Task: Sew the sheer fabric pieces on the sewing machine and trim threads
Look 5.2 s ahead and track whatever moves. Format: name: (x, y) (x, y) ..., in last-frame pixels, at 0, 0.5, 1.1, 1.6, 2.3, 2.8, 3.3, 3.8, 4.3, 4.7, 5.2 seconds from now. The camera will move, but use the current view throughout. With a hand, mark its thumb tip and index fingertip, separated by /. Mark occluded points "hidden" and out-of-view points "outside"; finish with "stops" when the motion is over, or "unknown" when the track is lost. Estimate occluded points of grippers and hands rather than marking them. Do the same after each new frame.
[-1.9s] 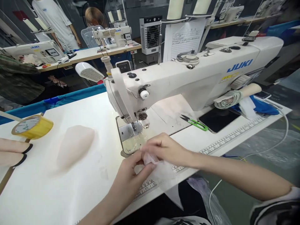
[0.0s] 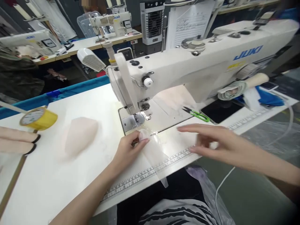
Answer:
sheer pale pink fabric piece: (154, 152) (146, 139) (144, 141) (146, 145) (146, 169) (140, 155) (145, 140) (143, 140) (142, 140) (139, 139) (146, 140)
left hand: (147, 138)/(139, 145) (141, 132)/(138, 140) (140, 134)/(139, 137) (142, 139)/(142, 141) (136, 145)/(138, 152) (140, 137)/(132, 136) (135, 130)/(139, 129) (134, 130)/(137, 131) (137, 134)/(141, 130) (139, 138)/(140, 139) (137, 135)/(136, 128)
right hand: (192, 146)/(181, 131) (150, 134)/(153, 132) (146, 131)/(148, 132) (143, 139)/(144, 136) (138, 149)/(152, 148) (134, 135)/(139, 136) (139, 127)/(139, 128) (140, 130)/(137, 130) (144, 135)/(140, 139) (144, 138)/(143, 141) (139, 126)/(140, 129)

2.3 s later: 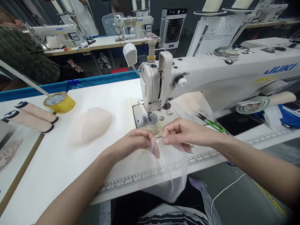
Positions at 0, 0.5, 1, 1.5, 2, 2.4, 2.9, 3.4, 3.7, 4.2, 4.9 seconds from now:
sheer pale pink fabric piece: (168, 164) (157, 152) (161, 139) (160, 140) (160, 139) (157, 138) (160, 140) (159, 138) (158, 136) stops
left hand: (155, 141)/(156, 147) (157, 135)/(148, 132) (150, 128)/(153, 128) (150, 127)/(152, 129) (153, 131)/(158, 128) (155, 135)/(155, 137) (150, 133)/(150, 126) (151, 132)/(155, 127) (151, 132)/(154, 125) (151, 130)/(154, 124) (151, 128)/(153, 122)
right hand: (160, 144)/(172, 146) (153, 132)/(155, 133) (156, 125)/(154, 126) (156, 128)/(153, 127) (161, 133)/(157, 137) (161, 136)/(159, 139) (153, 124)/(153, 127) (158, 124)/(156, 123) (158, 124)/(156, 121) (158, 123)/(156, 121) (160, 121)/(155, 118)

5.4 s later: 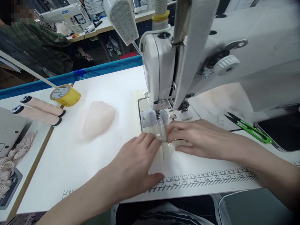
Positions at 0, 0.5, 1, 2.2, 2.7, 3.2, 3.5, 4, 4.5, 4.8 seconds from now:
sheer pale pink fabric piece: (163, 137) (164, 130) (163, 130) (162, 127) (162, 127) (161, 127) (159, 126) (159, 124) stops
left hand: (159, 163)/(160, 150) (152, 129)/(158, 130) (156, 133)/(158, 137) (157, 134)/(162, 124) (157, 134)/(163, 127) (157, 138)/(163, 128) (156, 132)/(161, 123) (155, 132)/(160, 125) (155, 129)/(159, 122) (154, 127)/(159, 121)
right hand: (177, 140)/(173, 142) (175, 129)/(168, 132) (173, 127)/(169, 131) (173, 124)/(166, 128) (170, 125)/(166, 129) (172, 127)/(166, 131) (172, 123)/(165, 125) (171, 124)/(164, 125) (173, 122)/(163, 122) (173, 121)/(162, 121)

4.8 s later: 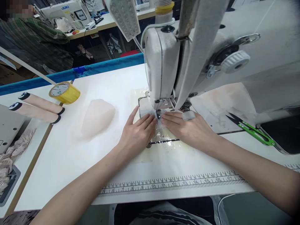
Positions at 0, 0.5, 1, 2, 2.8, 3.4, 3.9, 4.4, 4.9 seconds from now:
left hand: (154, 127)/(159, 120) (154, 127)/(160, 120) (153, 127)/(155, 124) (162, 136)/(164, 122) (163, 137)/(163, 123) (160, 138)/(161, 134) (155, 138)/(161, 129) stops
right hand: (174, 121)/(162, 120) (173, 122)/(160, 119) (173, 124)/(164, 126) (170, 125)/(165, 121) (170, 125)/(166, 122) (170, 132)/(167, 132) (171, 133)/(166, 136) (172, 132)/(165, 134) (170, 128)/(164, 129)

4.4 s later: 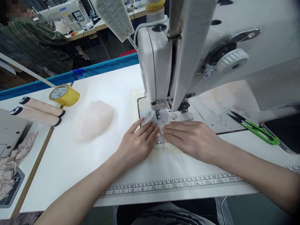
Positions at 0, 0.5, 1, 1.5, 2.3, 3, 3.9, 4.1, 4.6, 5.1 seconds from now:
sheer pale pink fabric piece: (158, 126) (158, 124) (158, 122) (156, 120) (157, 117) (166, 122) (154, 132) (154, 135) (155, 138) (153, 139)
left hand: (154, 137)/(161, 128) (155, 136)/(162, 129) (158, 139)/(163, 130) (158, 133)/(161, 123) (157, 129)/(157, 118) (163, 148)/(174, 140) (145, 137)/(151, 133) (150, 132)/(150, 130) (152, 134)/(159, 132) (148, 131)/(156, 132)
right hand: (171, 133)/(164, 135) (170, 129)/(163, 130) (171, 128)/(163, 129) (173, 122)/(163, 122) (174, 120)/(165, 118) (176, 120)/(167, 121) (158, 142)/(157, 131) (162, 136)/(163, 127) (162, 135)/(165, 138) (165, 135)/(159, 133)

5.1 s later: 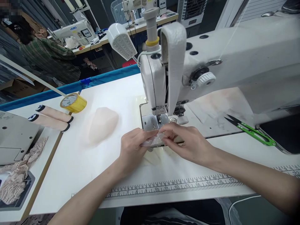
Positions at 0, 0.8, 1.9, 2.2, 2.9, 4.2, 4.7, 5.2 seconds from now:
sheer pale pink fabric piece: (155, 141) (154, 142) (156, 150) (157, 152) (163, 138) (163, 134) stops
left hand: (150, 134)/(158, 135) (153, 135)/(157, 134) (160, 143)/(159, 141) (161, 147)/(163, 148) (159, 141)/(160, 132) (161, 140)/(164, 129) stops
right hand: (166, 138)/(160, 136) (168, 140)/(159, 137) (169, 147)/(163, 150) (170, 153)/(170, 157) (164, 128)/(165, 132) (173, 131)/(167, 127) stops

